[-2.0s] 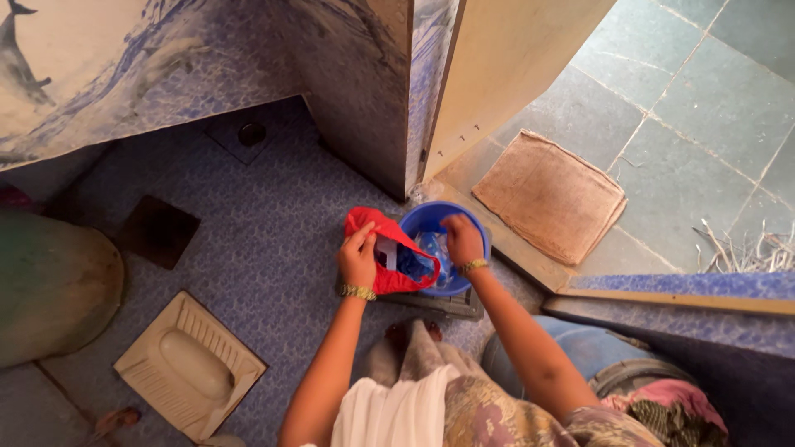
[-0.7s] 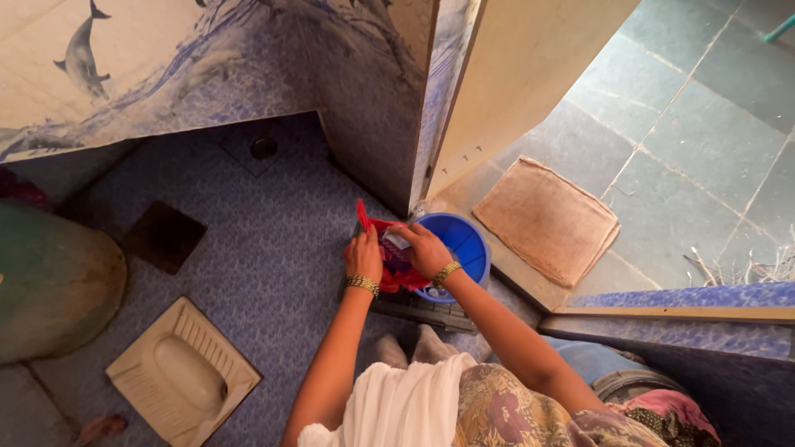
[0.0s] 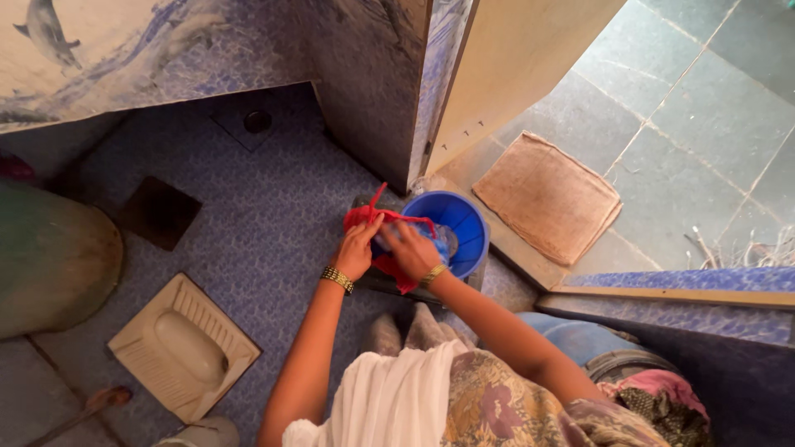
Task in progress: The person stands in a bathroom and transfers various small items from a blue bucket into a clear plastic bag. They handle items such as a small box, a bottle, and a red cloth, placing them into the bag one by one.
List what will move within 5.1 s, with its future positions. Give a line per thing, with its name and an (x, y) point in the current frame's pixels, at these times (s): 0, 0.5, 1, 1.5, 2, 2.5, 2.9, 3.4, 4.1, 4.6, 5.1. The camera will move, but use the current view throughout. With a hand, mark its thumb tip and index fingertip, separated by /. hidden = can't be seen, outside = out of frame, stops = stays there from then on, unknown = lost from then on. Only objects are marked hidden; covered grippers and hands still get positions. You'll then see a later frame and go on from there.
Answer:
red cloth bag: (383, 246) (375, 242) (362, 218) (364, 233) (389, 221) (379, 236) (371, 210) (369, 218) (357, 217) (375, 225) (389, 235)
crumpled blue plastic: (429, 242) (436, 238) (427, 244) (439, 243) (428, 247) hidden hidden hidden hidden (452, 251) (448, 311)
pale blue flat box: hidden hidden hidden hidden (424, 285) (420, 275) (409, 263) (402, 260) (392, 266) (430, 239) (428, 274)
left hand: (366, 242)/(381, 212) (361, 238)/(383, 212) (371, 232)/(393, 209) (380, 246)/(402, 216) (382, 239)/(405, 215) (368, 222)/(373, 212) (371, 212)/(373, 198) (354, 233)/(369, 209) (378, 222)/(391, 209) (396, 235)/(414, 223) (415, 254)/(427, 226)
right hand: (395, 246)/(383, 225) (386, 251)/(382, 241) (387, 267)/(382, 253) (393, 256)/(392, 246) (391, 256)/(384, 248) (388, 246)/(387, 242) (384, 232)/(381, 220) (387, 223)/(387, 211) (380, 245)/(383, 242) (379, 248)/(382, 244) (377, 238)/(379, 233)

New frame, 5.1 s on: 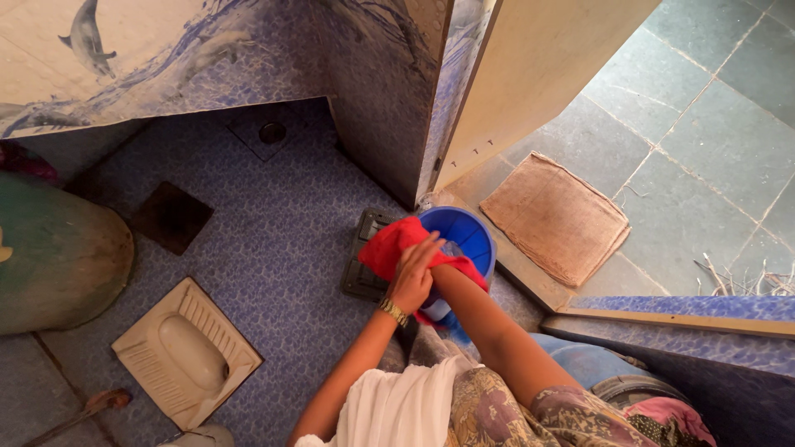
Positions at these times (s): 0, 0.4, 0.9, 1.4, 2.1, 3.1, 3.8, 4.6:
red cloth bag: (400, 250) (390, 288) (399, 295) (406, 265) (407, 272) (442, 230) (432, 219) (420, 252)
yellow plastic bag: hidden hidden hidden hidden (427, 266) (430, 250) (424, 236) (424, 245)
crumpled blue plastic: (455, 329) (447, 335) (461, 352) (453, 344) (433, 357) (385, 225) (399, 220) (391, 214)
pale blue flat box: (435, 290) (432, 313) (446, 343) (442, 318) (430, 329) hidden hidden hidden
dark bottle with red cap: hidden hidden hidden (431, 301) (431, 311) (409, 249) hidden hidden
left hand: (425, 271)/(439, 243) (349, 264)/(336, 273) (366, 260)/(357, 271) (381, 243)/(387, 247) (381, 246)/(392, 251) (401, 234)/(375, 210) (422, 237)/(412, 203) (412, 246)/(404, 199)
right hand: (387, 251)/(389, 247) (406, 294)/(410, 291) (414, 303)/(418, 300) (416, 274)/(415, 274) (440, 278)/(421, 254) (431, 251)/(430, 235) (418, 235)/(417, 228) (429, 241)/(423, 238)

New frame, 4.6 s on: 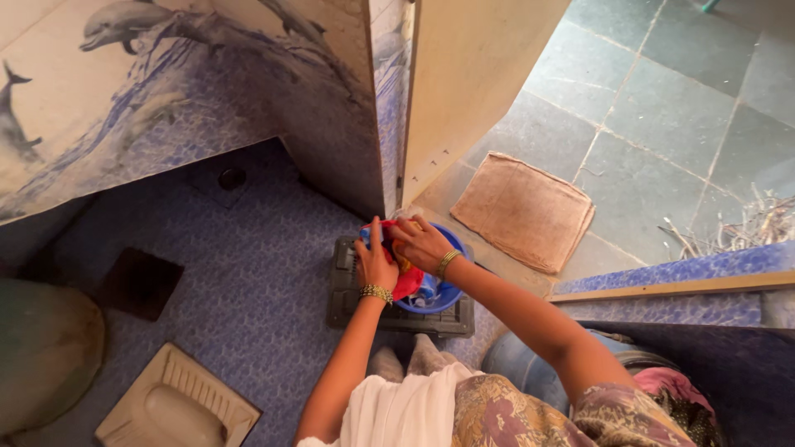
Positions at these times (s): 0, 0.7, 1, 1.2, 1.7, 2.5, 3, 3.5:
red cloth bag: (400, 267) (389, 272) (397, 271) (397, 286) (392, 260) (406, 232) (414, 227) (412, 244)
yellow plastic bag: (402, 260) (426, 206) (441, 218) (449, 274) (439, 312) (431, 313) (438, 312) (435, 318)
crumpled blue plastic: (365, 235) (351, 252) (370, 257) (382, 261) (381, 258) (391, 248) (393, 238) (386, 252)
pale blue flat box: hidden hidden (369, 259) (403, 262) (391, 245) hidden hidden hidden
left hand: (392, 261)/(375, 218) (376, 269)/(362, 234) (373, 252)/(355, 235) (369, 249)/(369, 240) (376, 239)/(361, 224) (398, 251)/(386, 225) (389, 248)/(384, 224) (392, 254)/(386, 231)
right hand: (406, 255)/(401, 252) (469, 145)/(472, 150) (456, 180)/(463, 172) (429, 236)/(422, 232) (414, 271)/(400, 262) (400, 257)/(402, 255) (405, 250)/(407, 235) (393, 275)/(393, 266)

